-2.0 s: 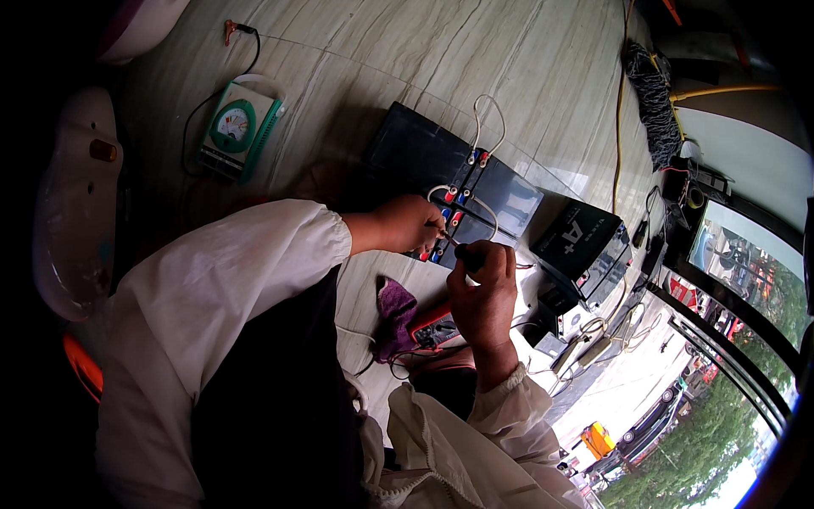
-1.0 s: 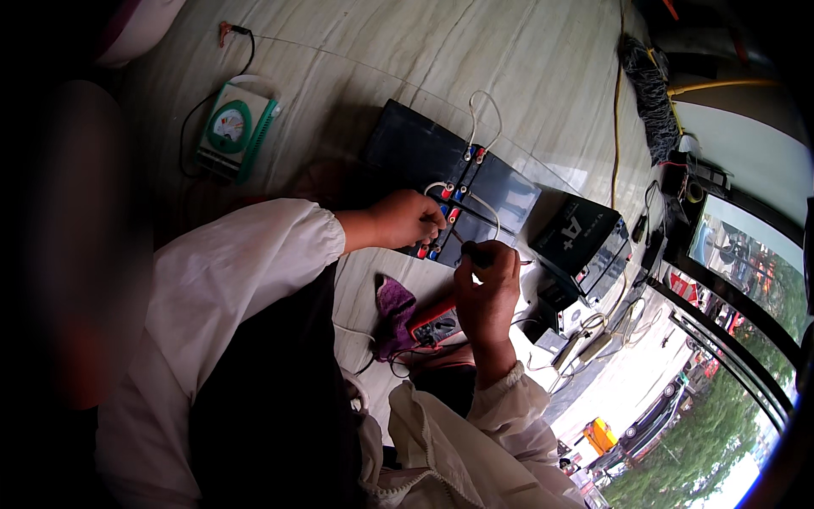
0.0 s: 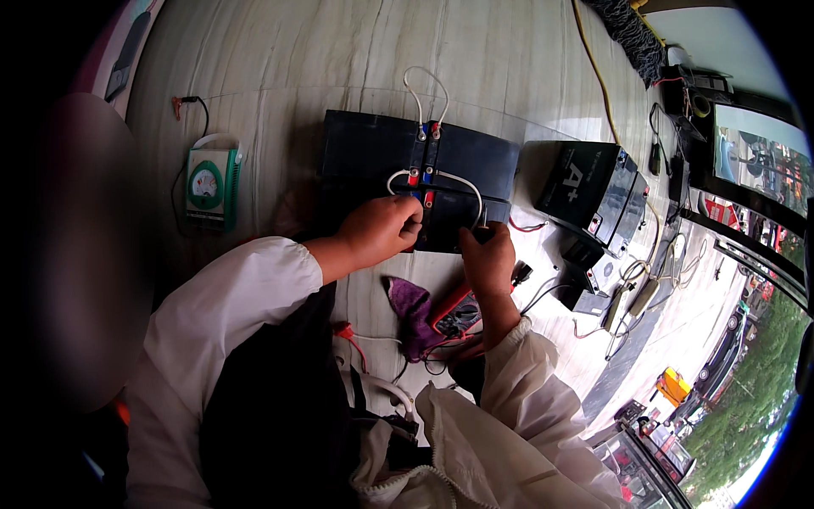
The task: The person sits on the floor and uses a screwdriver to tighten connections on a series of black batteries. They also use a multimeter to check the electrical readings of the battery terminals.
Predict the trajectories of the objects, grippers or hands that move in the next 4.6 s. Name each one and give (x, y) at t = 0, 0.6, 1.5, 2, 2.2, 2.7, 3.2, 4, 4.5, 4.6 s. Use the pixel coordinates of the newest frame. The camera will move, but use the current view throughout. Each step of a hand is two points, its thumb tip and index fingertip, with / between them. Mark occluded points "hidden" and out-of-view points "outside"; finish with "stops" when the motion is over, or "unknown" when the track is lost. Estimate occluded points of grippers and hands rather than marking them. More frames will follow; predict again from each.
black-handled screwdriver: (483, 233) (454, 215) (462, 219) (454, 226) (449, 224) (448, 217) (455, 211) (441, 207) (456, 208) (453, 207)
short white jumper wire: (477, 193) (477, 187) (475, 190) (484, 188) (485, 188) (487, 185) (478, 176) stops
left hand: (415, 228)/(414, 219) (424, 205)/(427, 197) (425, 210)/(429, 201) (429, 209)/(432, 202) (429, 209)/(432, 202) (431, 209)/(434, 201) (388, 215)/(394, 169) (387, 224)/(394, 174) stops
right hand: (465, 229)/(481, 229) (450, 204)/(450, 207) (458, 211)/(459, 215) (452, 238)/(456, 214) (450, 236)/(452, 212) (446, 227)/(451, 211) (446, 211)/(457, 201) (444, 198)/(457, 179) (457, 209)/(471, 192) (456, 207)/(473, 190)

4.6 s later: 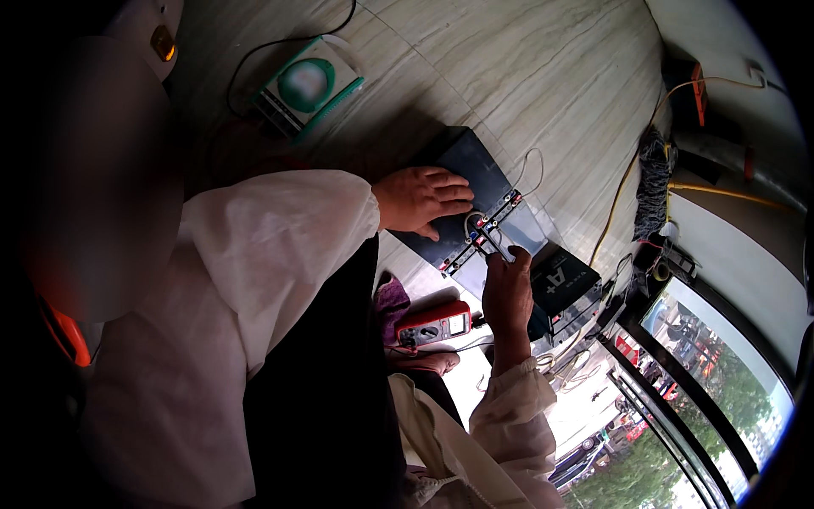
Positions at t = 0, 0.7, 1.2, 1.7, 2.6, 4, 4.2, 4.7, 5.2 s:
left hand: (432, 236)/(469, 206) (406, 248)/(462, 207) (401, 245)/(458, 209) (409, 248)/(459, 208) (499, 196)/(511, 176) (432, 249)/(480, 194) unknown
right hand: (497, 260)/(511, 254) (485, 260)/(500, 253) (486, 270)/(505, 263) (493, 265)/(508, 257) (485, 271)/(501, 257) (491, 259)/(506, 257) (488, 258)/(504, 252) (488, 264)/(503, 260) (480, 260)/(505, 262)

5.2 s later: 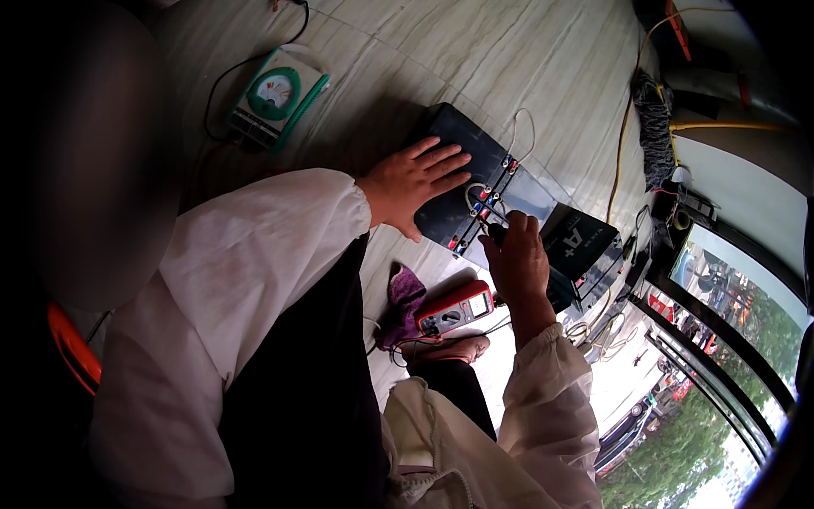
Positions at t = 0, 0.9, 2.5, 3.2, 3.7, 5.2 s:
black-handled screwdriver: (496, 232) (494, 227) (407, 351) hidden hidden hidden
red plug with red and white wires: hidden hidden (331, 293) (331, 293) (331, 293) (389, 318)
left hand: (417, 236)/(468, 174) (416, 240)/(467, 178) outside (634, 442)/(625, 418) (624, 446)/(614, 419) (603, 500)/(592, 462)
right hand: (486, 232)/(513, 230) (484, 224)/(492, 229) (396, 346)/(390, 351) (365, 339)/(367, 328) (345, 341)/(343, 332) (373, 350)/(374, 341)

